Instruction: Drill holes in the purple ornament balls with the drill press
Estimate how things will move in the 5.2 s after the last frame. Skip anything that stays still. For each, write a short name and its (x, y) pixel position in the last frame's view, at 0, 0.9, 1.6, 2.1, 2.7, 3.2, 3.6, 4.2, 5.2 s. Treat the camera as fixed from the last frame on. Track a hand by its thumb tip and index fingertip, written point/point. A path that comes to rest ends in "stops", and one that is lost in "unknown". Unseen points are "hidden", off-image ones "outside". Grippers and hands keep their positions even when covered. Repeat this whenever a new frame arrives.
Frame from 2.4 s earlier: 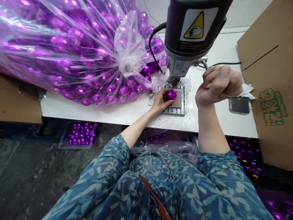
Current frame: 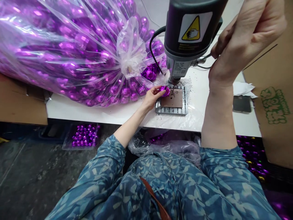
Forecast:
drill press feed lever: (208, 56) (208, 58) (205, 64) (204, 68) (207, 56) (209, 56) (209, 56) (208, 57) (209, 59)
purple ornament ball: (165, 91) (173, 95) (173, 95) (173, 95) (162, 144) hidden hidden hidden hidden
purple ornament ball: hidden (157, 81) (157, 81) (157, 81) (157, 81) (157, 80) (158, 81) (164, 95) (222, 151)
left hand: (166, 91)/(163, 87) (176, 100)/(172, 91) (176, 101)/(172, 91) (176, 101)/(171, 91) (167, 108)/(167, 105) (160, 85)/(160, 78) (153, 76)/(157, 78) (165, 101)/(161, 88) (221, 148)/(218, 139)
right hand: outside/(239, 26) outside/(241, 37) (228, 61)/(224, 78) (217, 75)/(214, 85) outside/(239, 30) outside/(238, 31) outside/(237, 32) outside/(236, 32) unknown

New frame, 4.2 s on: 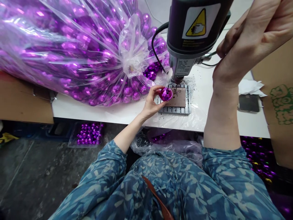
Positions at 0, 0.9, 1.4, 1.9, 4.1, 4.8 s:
drill press feed lever: (214, 54) (215, 56) (216, 57) (216, 53) (215, 55) (210, 61)
purple ornament ball: (166, 94) (227, 153) hidden hidden hidden hidden
left hand: (168, 101)/(163, 87) (225, 149)/(222, 140) (162, 98)/(166, 98) (156, 77)/(158, 71) (179, 100)/(174, 89) (179, 100)/(174, 90)

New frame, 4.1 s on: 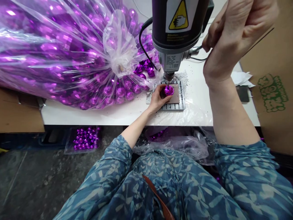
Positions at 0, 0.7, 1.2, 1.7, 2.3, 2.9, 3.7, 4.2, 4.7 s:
drill press feed lever: (201, 48) (197, 55) (198, 58) (201, 43) (201, 41) (201, 44) (201, 44) hidden hidden
purple ornament ball: (168, 90) (169, 91) (169, 91) (167, 118) hidden hidden hidden hidden hidden
purple ornament ball: (151, 73) (151, 73) (151, 73) (151, 73) (151, 69) (154, 84) (158, 92) (221, 148) hidden
left hand: (172, 96)/(167, 85) (173, 96)/(167, 87) (173, 96)/(168, 87) (171, 127)/(169, 114) (154, 76)/(153, 65) (147, 76)/(158, 79) (152, 84)/(164, 91) (221, 140)/(221, 140) (180, 114)/(186, 116)
right hand: outside/(222, 12) (220, 47)/(221, 66) (215, 56)/(212, 73) outside outside/(238, 3) outside/(241, 3) outside/(242, 1) unknown

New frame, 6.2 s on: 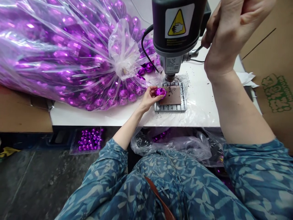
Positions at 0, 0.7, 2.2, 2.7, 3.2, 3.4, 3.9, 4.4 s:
drill press feed lever: (200, 48) (200, 48) (197, 60) (200, 45) (198, 48) (195, 54) (197, 60) (198, 50)
purple ornament ball: (161, 93) (168, 92) stops
left hand: (164, 97)/(158, 88) (171, 98)/(167, 88) (175, 97)/(169, 88) (174, 98)/(169, 88) (175, 97)/(169, 88) (175, 97)/(169, 88) (174, 97)/(169, 88) (174, 96)/(167, 88)
right hand: outside/(226, 13) outside/(227, 13) (211, 61)/(215, 73) outside/(226, 1) outside/(231, 14) (232, 18)/(213, 49) (213, 66)/(209, 77) outside/(224, 26)

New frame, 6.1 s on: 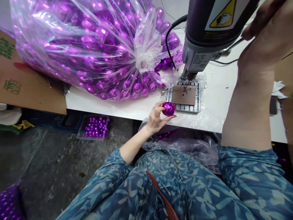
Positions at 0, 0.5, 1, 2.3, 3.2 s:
drill press feed lever: hidden hidden hidden (233, 52) (226, 61)
purple ornament ball: (168, 109) (168, 107) (180, 93) (185, 92) (185, 92)
left hand: (175, 118)/(165, 110) (172, 111)/(167, 100) (184, 98)/(178, 88) (190, 98)/(184, 88) (190, 98)/(183, 88)

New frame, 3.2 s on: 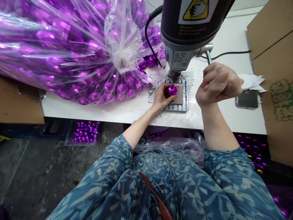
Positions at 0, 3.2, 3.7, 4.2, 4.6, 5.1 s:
drill press feed lever: (209, 57) hidden (219, 36) (222, 33) (218, 37) (218, 39)
purple ornament ball: (173, 90) (154, 115) hidden hidden hidden hidden
purple ornament ball: hidden hidden hidden hidden (157, 85) (163, 87)
left hand: (178, 96)/(171, 86) (160, 125)/(150, 117) (158, 95)/(162, 92) unknown

